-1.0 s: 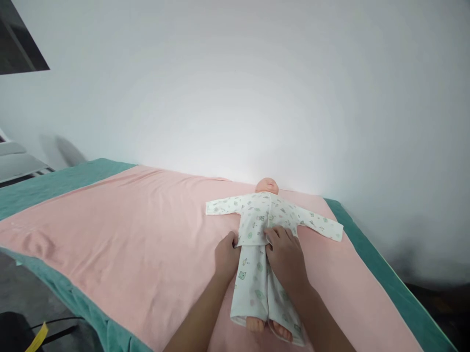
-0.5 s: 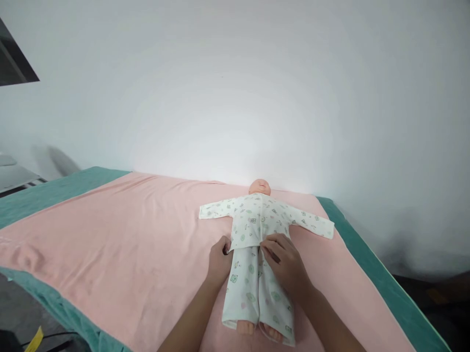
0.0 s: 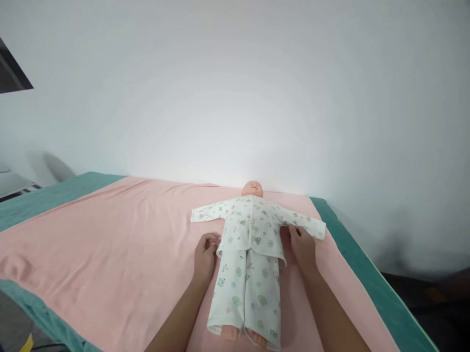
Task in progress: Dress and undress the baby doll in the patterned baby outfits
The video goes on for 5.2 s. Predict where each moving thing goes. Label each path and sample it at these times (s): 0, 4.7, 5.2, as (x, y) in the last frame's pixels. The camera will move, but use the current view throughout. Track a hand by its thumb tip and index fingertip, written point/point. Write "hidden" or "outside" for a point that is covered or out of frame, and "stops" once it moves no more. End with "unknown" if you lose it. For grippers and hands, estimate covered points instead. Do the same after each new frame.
right hand: (290, 225)/(289, 230) (338, 248)/(346, 254) (341, 245)/(342, 253)

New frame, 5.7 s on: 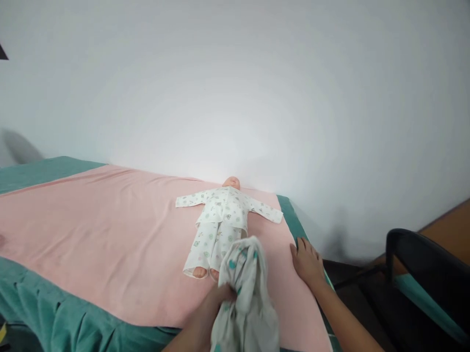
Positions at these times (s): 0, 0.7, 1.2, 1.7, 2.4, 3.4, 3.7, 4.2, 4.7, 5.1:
white outfit with teal prints: hidden (243, 248) (252, 234) (284, 263) (264, 219) stops
right hand: (293, 244)/(297, 238) (258, 237)/(253, 217) (250, 219)/(251, 209) (282, 253)/(290, 247) (242, 180)/(243, 177) (231, 191)/(229, 188) (232, 191)/(231, 191) (232, 190)/(229, 189) (232, 190)/(231, 194) (234, 188)/(234, 193)

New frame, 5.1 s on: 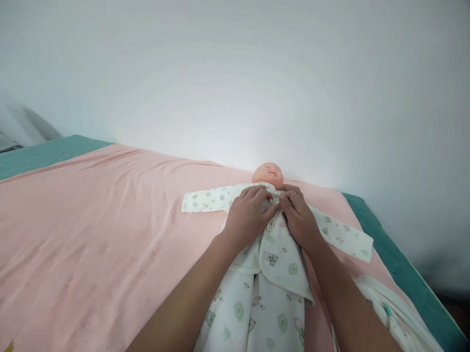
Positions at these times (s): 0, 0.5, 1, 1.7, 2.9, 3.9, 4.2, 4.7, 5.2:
baby doll: (266, 217) (266, 217) (266, 217) (266, 217) (266, 217) (266, 217) (262, 209) (270, 213) (276, 213)
green-patterned baby shirt: (269, 240) (270, 237) (269, 238) (270, 239) (311, 256) (212, 215) (210, 216) (212, 218) (215, 220)
left hand: (278, 204)/(275, 200) (273, 220)/(274, 224) (268, 224)/(270, 222) (271, 222)/(279, 216) (234, 202)/(234, 188) (211, 188)/(212, 188) (212, 188)/(212, 187) (210, 188)/(214, 181) (206, 194)/(214, 183)
right hand: (283, 194)/(279, 203) (298, 189)/(291, 193) (284, 193)/(279, 200) (270, 206)/(266, 220) (295, 218)/(289, 193) (299, 205)/(299, 186) (236, 191)/(235, 185) (228, 195)/(227, 191) (240, 185)/(238, 183)

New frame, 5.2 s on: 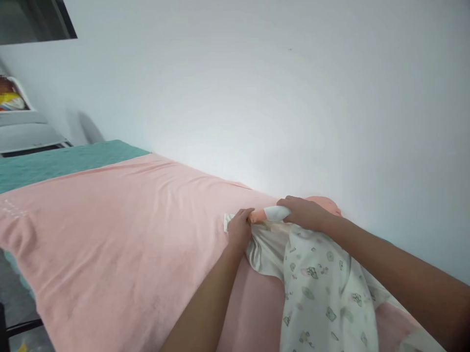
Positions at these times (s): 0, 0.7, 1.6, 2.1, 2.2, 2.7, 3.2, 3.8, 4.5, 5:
baby doll: (322, 250) (313, 249) (309, 246) (295, 243) (296, 244) (290, 239) (290, 237) (304, 250) (302, 245) (302, 245)
green-patterned baby shirt: (265, 248) (271, 254) (378, 298) (395, 294) (392, 296) (390, 299) (377, 290) (370, 289) (396, 303) (396, 303)
green-patterned baby pants: (327, 297) (327, 297) (327, 297) (327, 297) (327, 297) (327, 297) (327, 297) (327, 297) (303, 308) (305, 322)
left hand: (246, 218)/(254, 208) (255, 223)/(259, 207) (353, 258)/(350, 247) (334, 244)/(337, 233) (340, 250)/(342, 242) (336, 245)/(338, 241) (336, 236)/(339, 231) (320, 227)/(316, 224) (298, 222)/(298, 217) (295, 233)/(300, 234)
right hand: (285, 216)/(281, 213) (335, 227)/(326, 220) (352, 261)/(349, 241) (394, 269)/(387, 251) (389, 268)/(382, 250) (389, 272)/(382, 250) (385, 265)/(389, 257) (390, 258)/(389, 256) (319, 248)/(321, 226) (318, 255)/(321, 228)

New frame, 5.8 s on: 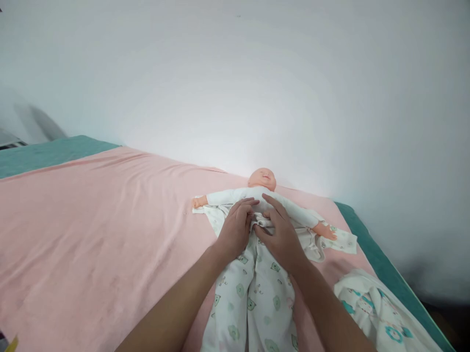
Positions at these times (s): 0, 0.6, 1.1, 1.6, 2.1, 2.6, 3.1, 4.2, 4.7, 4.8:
green-patterned baby pants: (252, 286) (253, 287) (252, 285) (253, 289) (255, 296) (256, 292) (254, 281) (253, 288) (241, 333) outside
left hand: (250, 214)/(256, 215) (248, 217)/(252, 221) (229, 216)/(236, 219) (226, 234)/(233, 236) (229, 231)/(233, 235) (231, 227)/(236, 232) (241, 224)/(240, 217) (236, 288)/(236, 285) outside outside
right hand: (258, 224)/(262, 222) (259, 220)/(262, 229) (261, 219)/(269, 235) (263, 219)/(271, 237) (273, 233)/(283, 255) (291, 236)/(291, 257) (283, 255)/(284, 246) outside/(268, 325) outside outside

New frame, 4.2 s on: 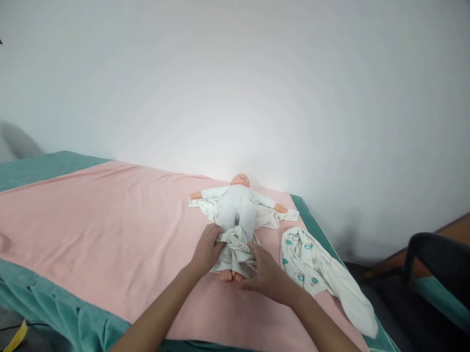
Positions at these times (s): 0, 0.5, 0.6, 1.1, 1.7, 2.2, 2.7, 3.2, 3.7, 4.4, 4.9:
green-patterned baby pants: (236, 250) (228, 274) (227, 286) (222, 281) (227, 297) (202, 291) (213, 248) (191, 267) (191, 267) (188, 266) (186, 244)
left hand: (224, 238)/(224, 238) (220, 264)/(213, 268) (219, 271)/(213, 275) (205, 278)/(189, 256) (141, 216)/(82, 215) (214, 158)/(187, 191) (213, 228)/(210, 210) (189, 238)/(194, 225) (186, 242)/(193, 227) (183, 218)/(180, 203) (219, 217)/(222, 216)
right hand: (239, 280)/(242, 248) (241, 281)/(247, 268) (244, 284)/(249, 274) (247, 291)/(278, 262) (353, 251)/(329, 241) (240, 189)/(248, 203) (215, 233)/(222, 205) outside outside (263, 216)/(264, 222) (254, 198)/(253, 200)

